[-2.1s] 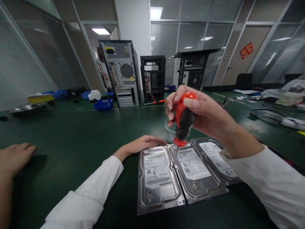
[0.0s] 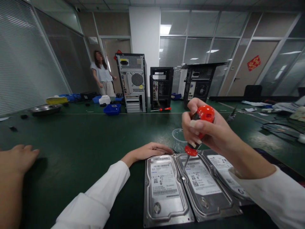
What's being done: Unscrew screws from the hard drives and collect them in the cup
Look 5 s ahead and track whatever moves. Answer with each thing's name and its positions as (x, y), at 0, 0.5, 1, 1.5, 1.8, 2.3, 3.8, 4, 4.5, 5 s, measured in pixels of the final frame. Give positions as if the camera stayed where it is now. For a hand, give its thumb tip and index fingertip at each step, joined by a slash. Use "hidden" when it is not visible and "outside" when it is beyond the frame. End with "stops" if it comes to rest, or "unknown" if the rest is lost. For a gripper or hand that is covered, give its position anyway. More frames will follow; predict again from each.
red and black screwdriver: (195, 139) (198, 142) (194, 140) (192, 139) (197, 141) (193, 139) (190, 141) (199, 142) (198, 146) (194, 143)
right hand: (194, 121)/(195, 114) (215, 103)/(201, 117) (199, 104)/(188, 109) (205, 101)/(187, 110) (194, 122)/(191, 110) (192, 111)/(189, 108) (199, 108)/(183, 114) (194, 121)/(199, 112) (201, 127)/(200, 117) (198, 117)/(193, 116)

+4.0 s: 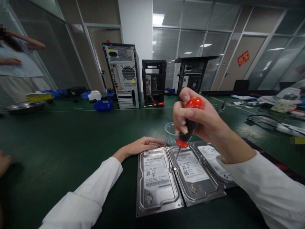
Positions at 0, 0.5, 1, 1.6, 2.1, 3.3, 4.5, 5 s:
red and black screwdriver: (186, 134) (185, 137) (181, 134) (180, 134) (179, 135) (183, 136) (179, 133) (179, 131)
right hand: (181, 113)/(187, 103) (188, 118)/(187, 108) (186, 108)/(180, 108) (189, 102)/(179, 106) (190, 105)/(176, 109) (185, 115)/(187, 109) (193, 98)/(172, 107) (189, 93)/(167, 104)

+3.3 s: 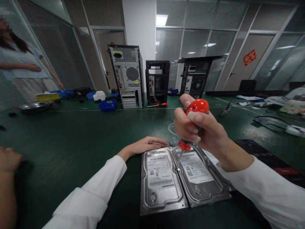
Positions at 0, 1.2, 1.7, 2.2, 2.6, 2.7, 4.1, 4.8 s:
red and black screwdriver: (189, 135) (184, 133) (183, 131) (183, 133) (186, 133) (183, 134) (183, 132) (188, 131)
right hand: (191, 116)/(192, 110) (198, 99)/(177, 108) (194, 94)/(172, 104) (195, 98)/(173, 104) (199, 98)/(178, 104) (195, 100)/(174, 106) (196, 98)/(177, 104) (186, 104)/(182, 104)

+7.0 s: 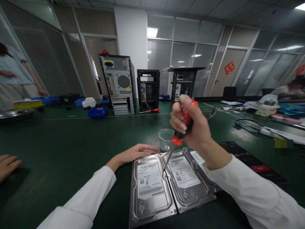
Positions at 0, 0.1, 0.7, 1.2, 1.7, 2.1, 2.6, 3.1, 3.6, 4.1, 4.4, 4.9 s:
red and black screwdriver: (180, 134) (201, 117) (208, 153) (198, 162) (196, 160) (194, 157) (191, 156) stops
clear plastic cup: (166, 139) (166, 139) (166, 139) (166, 139) (166, 139) (166, 139) (166, 139) (164, 134) (164, 140) (160, 139) (157, 137) (157, 137)
left hand: (152, 155)/(159, 150) (152, 154)/(159, 151) (153, 153)/(159, 151) (153, 154)/(159, 150) (153, 154)/(159, 151) (153, 154)/(159, 151) (154, 145)/(154, 138) (171, 148)/(170, 132) (164, 147)/(166, 133) (161, 148)/(162, 134) stops
right hand: (186, 95)/(188, 103) (221, 72)/(218, 85) (187, 139)/(187, 137) (178, 143)/(178, 140) unknown

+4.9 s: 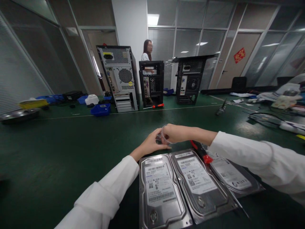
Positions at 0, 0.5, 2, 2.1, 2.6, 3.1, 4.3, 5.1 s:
clear plastic cup: (164, 135) (166, 135) (165, 138) (164, 138) (161, 139) (162, 139) (155, 132) (157, 132)
small silver screw: hidden hidden (186, 165) (186, 171) (190, 178) (196, 175) (166, 154) (166, 153)
left hand: (171, 150)/(168, 130) (170, 150)/(168, 133) (169, 152)/(169, 136) (168, 154)/(169, 137) (167, 154)/(166, 131) (168, 152)/(168, 134) (162, 141)/(154, 124) (162, 140)/(156, 125)
right hand: (163, 146)/(162, 142) (163, 142)/(164, 142) (191, 168)/(185, 166) (191, 174)/(184, 172) (193, 178)/(189, 179) (204, 177)/(194, 178) (167, 152)/(164, 154) (167, 152)/(166, 159)

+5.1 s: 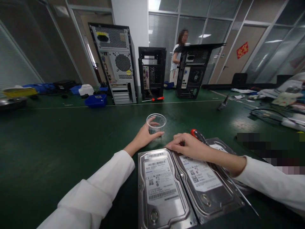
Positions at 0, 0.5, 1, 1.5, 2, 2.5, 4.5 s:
clear plastic cup: (156, 125) (156, 125) (157, 125) (157, 125) (157, 126) (157, 126) (163, 131)

